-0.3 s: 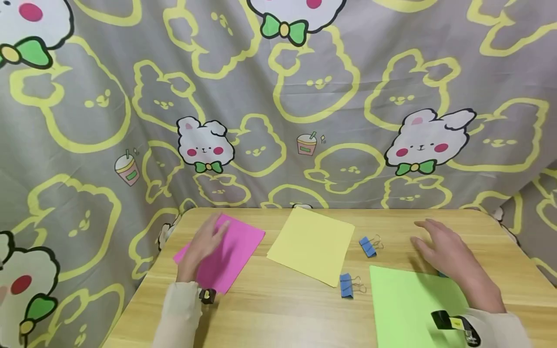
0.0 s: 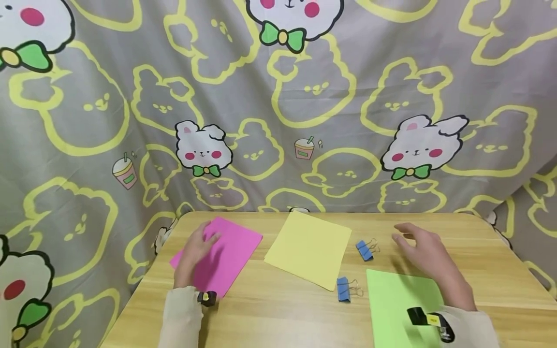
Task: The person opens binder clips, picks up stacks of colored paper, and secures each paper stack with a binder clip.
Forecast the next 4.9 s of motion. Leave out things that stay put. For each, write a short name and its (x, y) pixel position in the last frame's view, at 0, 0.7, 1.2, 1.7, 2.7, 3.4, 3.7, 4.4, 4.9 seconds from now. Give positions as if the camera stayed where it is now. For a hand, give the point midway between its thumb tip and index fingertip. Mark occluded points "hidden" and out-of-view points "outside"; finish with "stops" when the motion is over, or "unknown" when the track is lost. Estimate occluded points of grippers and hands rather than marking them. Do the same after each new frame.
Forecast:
pink paper stack: (219, 254) (219, 254) (220, 255) (222, 257) (222, 255) (222, 254) (223, 254) (208, 217) (214, 222)
blue binder clip: (365, 250) (364, 250) (363, 251) (368, 251) (369, 250) (369, 251) (370, 252) (372, 250) (375, 247)
left hand: (213, 228) (205, 244) (202, 250) (202, 248) (203, 245) (202, 250) (200, 249) (187, 221) (192, 226)
right hand: (396, 232) (373, 247) (372, 249) (378, 248) (378, 245) (377, 245) (377, 245) (378, 243) (382, 240)

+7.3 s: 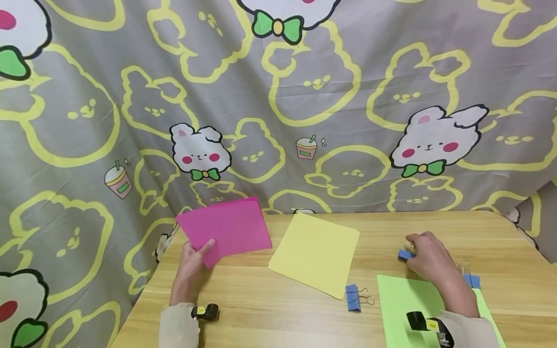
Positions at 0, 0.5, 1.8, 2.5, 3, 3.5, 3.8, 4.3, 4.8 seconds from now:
pink paper stack: (225, 229) (226, 225) (233, 224) (253, 230) (259, 232) (263, 231) (266, 232) (270, 232) (274, 233)
blue binder clip: (406, 255) (406, 254) (396, 240) (384, 240) (380, 239) (376, 240) (373, 239) (369, 241) (365, 242)
left hand: (211, 238) (211, 238) (216, 236) (234, 239) (239, 240) (245, 240) (248, 241) (252, 240) (255, 241)
right hand: (414, 250) (412, 251) (405, 243) (396, 241) (392, 240) (389, 240) (385, 240) (381, 240) (378, 242)

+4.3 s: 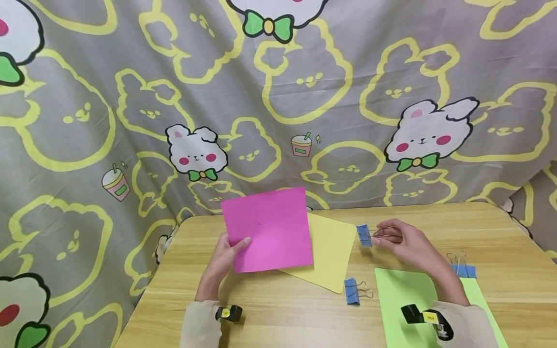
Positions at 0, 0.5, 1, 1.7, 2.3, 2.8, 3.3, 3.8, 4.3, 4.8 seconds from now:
pink paper stack: (268, 230) (272, 231) (274, 233) (281, 236) (287, 238) (292, 239) (296, 239) (300, 241) (302, 242) (304, 243)
blue binder clip: (365, 236) (361, 237) (360, 239) (357, 239) (356, 241) (356, 237) (354, 238) (353, 239) stops
left hand: (250, 239) (253, 239) (256, 239) (261, 241) (268, 242) (273, 243) (276, 244) (280, 245) (282, 246) (285, 247)
right hand: (377, 235) (374, 236) (372, 237) (370, 238) (369, 241) (369, 239) (368, 240) stops

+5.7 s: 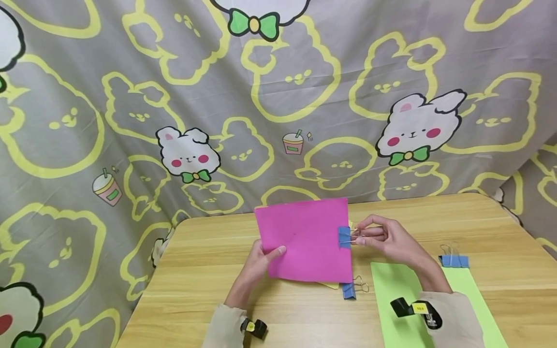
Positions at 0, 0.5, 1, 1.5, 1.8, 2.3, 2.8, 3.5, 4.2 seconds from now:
pink paper stack: (305, 241) (306, 238) (306, 240) (303, 250) (295, 255) (278, 287) (264, 274) (234, 259) (225, 263)
blue binder clip: (346, 237) (344, 235) (343, 233) (337, 236) (326, 241) (304, 257) (287, 242) (242, 223) (228, 231)
left hand: (286, 246) (286, 247) (286, 247) (270, 238) (256, 239) (263, 251) (248, 240) (207, 238) (196, 249)
right hand: (358, 237) (357, 235) (356, 233) (350, 231) (340, 234) (312, 250) (323, 247) (355, 285) (358, 284)

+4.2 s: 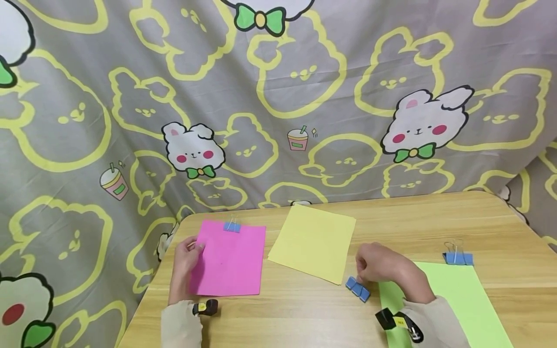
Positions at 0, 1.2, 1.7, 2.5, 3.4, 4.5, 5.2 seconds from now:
yellow paper stack: (313, 242) (313, 242) (313, 242) (313, 242) (319, 241) (325, 242) (321, 237)
blue binder clip: (358, 289) (373, 247) (386, 241) (388, 237) stops
left hand: (201, 244) (251, 225) (293, 227) (293, 237) (298, 241) (300, 236) (292, 231)
right hand: (362, 281) (382, 244) (395, 239) stops

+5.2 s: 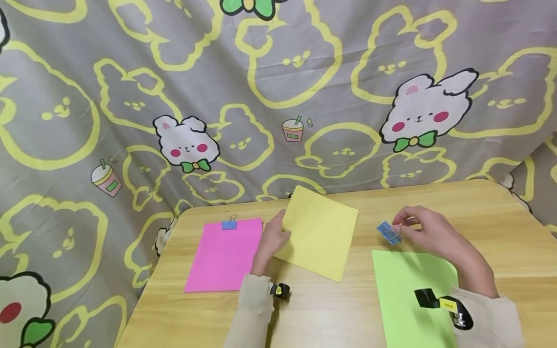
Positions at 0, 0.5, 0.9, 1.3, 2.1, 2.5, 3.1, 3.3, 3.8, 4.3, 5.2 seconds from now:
yellow paper stack: (316, 232) (314, 214) (308, 200) (310, 205) (304, 206) (308, 215) (305, 207) (304, 207) (305, 211) stops
left hand: (289, 225) (288, 212) (284, 208) (286, 213) (281, 209) (287, 214) (283, 214) stops

